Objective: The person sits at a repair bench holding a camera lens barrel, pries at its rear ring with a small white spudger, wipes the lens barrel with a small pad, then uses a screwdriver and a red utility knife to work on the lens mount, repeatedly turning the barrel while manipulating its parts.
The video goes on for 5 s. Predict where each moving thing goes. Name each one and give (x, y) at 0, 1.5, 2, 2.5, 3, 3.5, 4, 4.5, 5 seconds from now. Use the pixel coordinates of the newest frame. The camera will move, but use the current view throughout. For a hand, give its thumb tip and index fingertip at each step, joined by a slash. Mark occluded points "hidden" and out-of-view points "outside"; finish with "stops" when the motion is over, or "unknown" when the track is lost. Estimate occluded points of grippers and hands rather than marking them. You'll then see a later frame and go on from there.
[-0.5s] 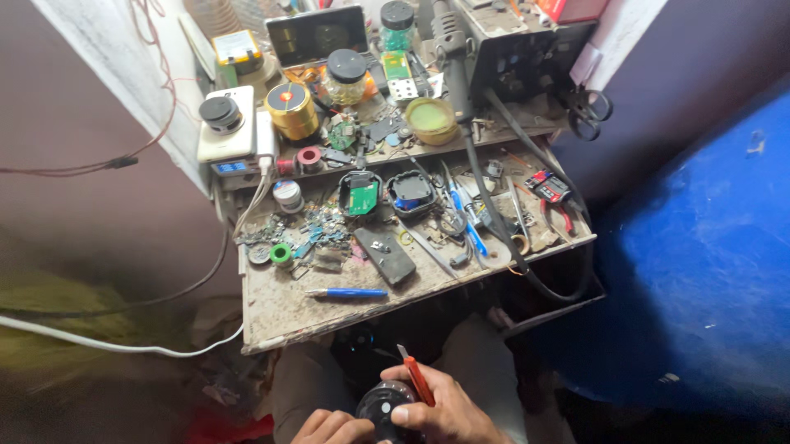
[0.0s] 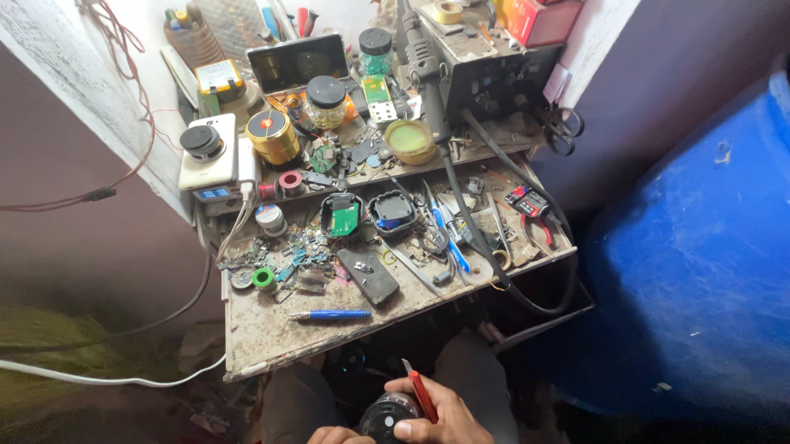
black and silver lens barrel: (389, 419) outside (250, 373) (246, 355) (252, 349) (254, 347) (254, 346) (256, 347) (260, 350)
red utility knife: (421, 392) (379, 409) (367, 361) (357, 353) (348, 346) (338, 338) (343, 342) (343, 344) hidden
left hand: (373, 438)/(369, 439) outside/(355, 421) (240, 387)/(223, 349) (253, 354)/(211, 340) (267, 353)/(219, 329) (270, 352)/(219, 328) (272, 352)/(222, 327) (274, 355)/(222, 328) (277, 357)/(226, 330)
right hand: (405, 427)/(391, 389) outside/(357, 408) (374, 377)/(355, 346) (316, 384)/(292, 360) (310, 353)/(298, 340) (308, 347)/(294, 335) (311, 354)/(298, 343) (311, 355)/(300, 342) (320, 358)/(309, 345)

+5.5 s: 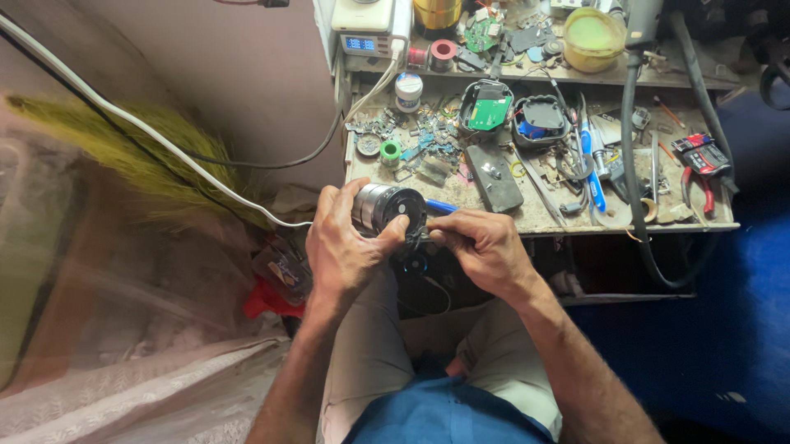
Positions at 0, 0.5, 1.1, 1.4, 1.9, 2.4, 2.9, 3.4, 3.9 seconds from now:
red utility knife: hidden hidden (475, 244) (467, 234) (453, 219) (445, 215) (454, 210) (459, 213) (438, 228)
right hand: (437, 236)/(430, 226) (440, 232)/(438, 219) (435, 239)/(430, 226) (444, 217)/(443, 205) (426, 216)/(428, 203) (422, 214)/(433, 205) (427, 212)/(434, 207) (437, 210)/(435, 204) (436, 235)/(436, 204)

